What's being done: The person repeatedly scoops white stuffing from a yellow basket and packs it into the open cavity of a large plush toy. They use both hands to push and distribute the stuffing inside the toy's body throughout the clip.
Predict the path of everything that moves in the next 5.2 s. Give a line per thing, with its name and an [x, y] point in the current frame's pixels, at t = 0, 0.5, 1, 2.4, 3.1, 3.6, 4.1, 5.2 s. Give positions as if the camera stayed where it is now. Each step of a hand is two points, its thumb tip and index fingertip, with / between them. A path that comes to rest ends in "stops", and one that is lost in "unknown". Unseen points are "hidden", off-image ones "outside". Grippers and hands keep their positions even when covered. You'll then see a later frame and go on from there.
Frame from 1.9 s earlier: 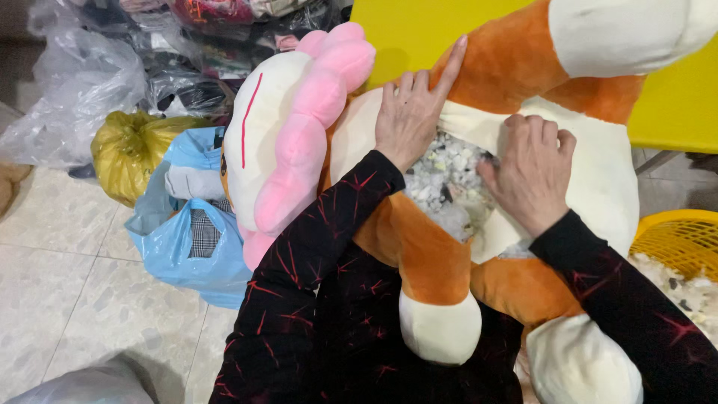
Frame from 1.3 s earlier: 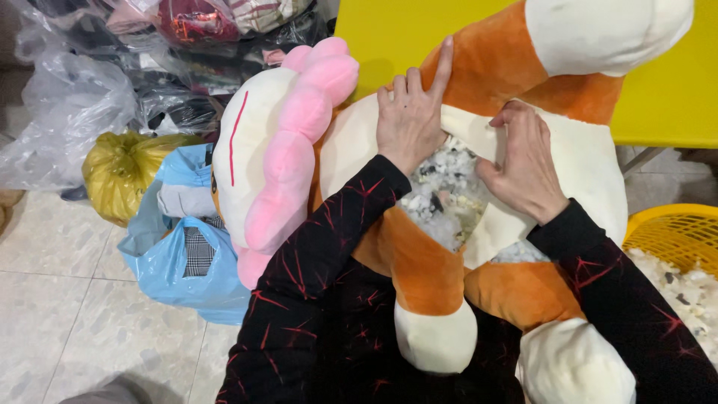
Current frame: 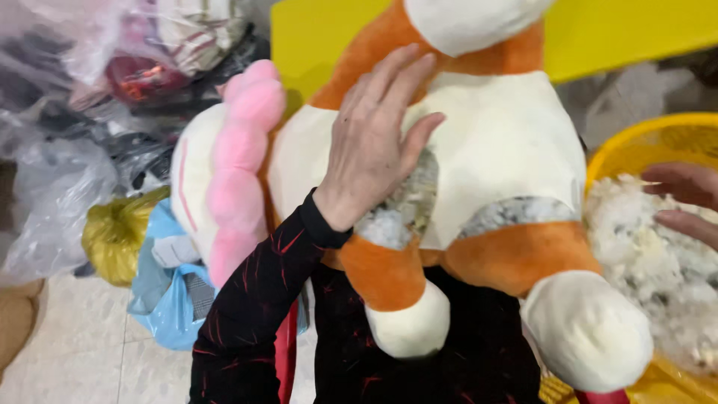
large orange and white plush toy with pink mane: [409, 174] [369, 158] [369, 158] [369, 158] [373, 179] [386, 174] [386, 167] [380, 162]
clump of white stuffing: hidden hidden hidden [655, 128] [341, 194] [357, 188] [355, 182] hidden
left hand: [434, 121]/[424, 58] [681, 267]/outside [651, 269]/[716, 238] [568, 221]/[572, 104] [328, 224]/[321, 165] [332, 239]/[342, 205] [324, 223]/[326, 212] [353, 161]/[293, 86]
right hand: [653, 213]/[647, 169] outside [583, 300]/[582, 301] [717, 128]/outside [397, 210]/[378, 187] [390, 209]/[356, 193] [406, 198]/[383, 187] [391, 150]/[371, 116]

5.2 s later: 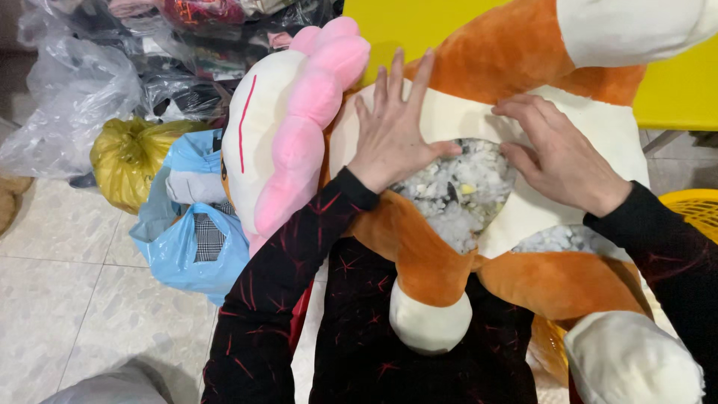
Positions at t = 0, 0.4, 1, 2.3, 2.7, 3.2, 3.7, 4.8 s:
clump of white stuffing: hidden hidden hidden hidden hidden [688, 361] outside [446, 178]
left hand: [446, 153]/[422, 59] [441, 166]/[458, 98] [452, 221]/[448, 201] outside outside outside outside [422, 185]/[451, 152]
right hand: [502, 153]/[497, 113] [492, 245]/[478, 181] [478, 259]/[486, 217] outside/[717, 402] [646, 354]/[657, 351] [619, 333]/[641, 316] outside [492, 216]/[465, 178]

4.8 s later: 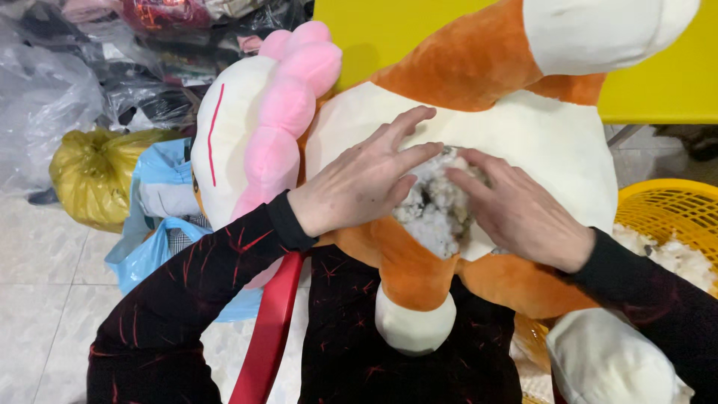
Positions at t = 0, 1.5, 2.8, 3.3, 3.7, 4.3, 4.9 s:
large orange and white plush toy with pink mane: [432, 163] [440, 166] [450, 151] [451, 157] [455, 161] [443, 169] [455, 160]
left hand: [408, 182]/[438, 147] [354, 168]/[365, 131] [399, 101]/[425, 35] [428, 203]/[452, 168] [433, 192]/[431, 148] [458, 112]/[459, 67] [508, 131]/outside
right hand: [480, 212]/[453, 173] [396, 239]/[387, 176] [460, 194]/[493, 170] [495, 216]/[460, 177] [463, 166]/[481, 127] [489, 229]/[464, 186] outside

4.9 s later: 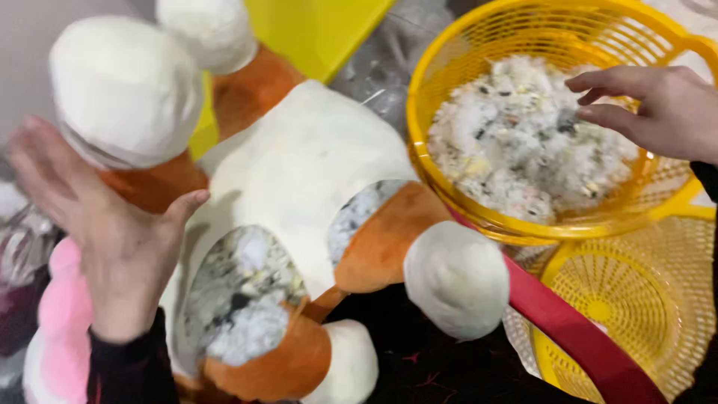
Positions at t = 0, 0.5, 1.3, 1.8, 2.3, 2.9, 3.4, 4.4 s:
large orange and white plush toy with pink mane: [252, 230] [252, 230] [252, 230] [252, 230] [231, 231] [249, 217] [255, 217] [260, 202]
clump of white stuffing: hidden hidden [560, 168] [431, 125] [189, 279] [220, 260] [224, 257] hidden
left hand: [207, 193]/[44, 124] [538, 204]/[555, 152] [550, 179]/[549, 137] [411, 82]/[429, 66] [162, 321]/[161, 279] [203, 328]/[214, 270] [203, 336]/[193, 310] [220, 267]/[212, 261]
right hand: [584, 116]/[578, 83] [520, 220]/[522, 211] [569, 180]/[550, 168] [451, 135]/[421, 102] [258, 276]/[217, 283] [301, 291]/[233, 262] [314, 277]/[300, 239] [269, 231]/[278, 212]

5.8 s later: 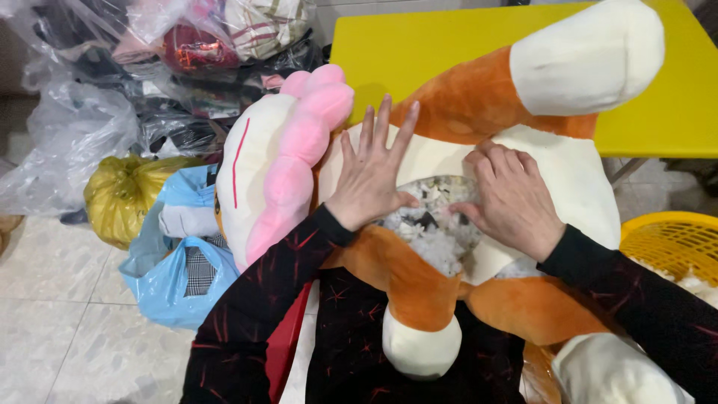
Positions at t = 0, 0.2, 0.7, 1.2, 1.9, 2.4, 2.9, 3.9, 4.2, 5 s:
left hand: [415, 204]/[412, 110] [397, 164]/[422, 99] [422, 199]/[408, 102] [447, 125]/[414, 64] [449, 122]/[447, 109] [459, 115]/[425, 45] [402, 122]/[392, 91] [392, 124]/[392, 102] [393, 203]/[425, 190] [407, 188]/[418, 161]
right hand: [458, 207]/[475, 162] [467, 171]/[463, 154] [477, 179]/[472, 147] [493, 157]/[502, 148] [470, 134]/[475, 118] [496, 109]/[499, 98] [481, 220]/[448, 187] [462, 193]/[440, 172] [465, 258]/[441, 200] [483, 238]/[461, 207]

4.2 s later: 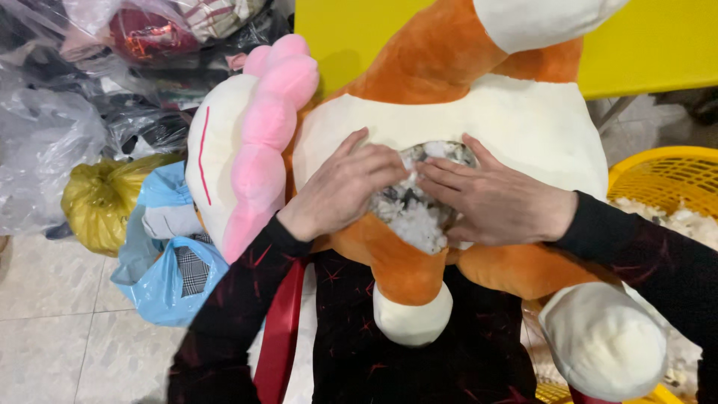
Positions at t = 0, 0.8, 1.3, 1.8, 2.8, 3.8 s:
large orange and white plush toy with pink mane: [421, 168] [414, 159] [424, 163] [405, 164] [423, 145] [408, 146]
left hand: [370, 186]/[401, 168] [379, 170]/[389, 139] [343, 80]/[349, 55] [376, 125]/[376, 94] [450, 170]/[435, 170] [537, 59]/[522, 25]
right hand: [449, 234]/[418, 177] [467, 211]/[441, 181] [404, 171]/[386, 158] [485, 197]/[423, 178] [532, 168]/[540, 122] [527, 169]/[536, 127]

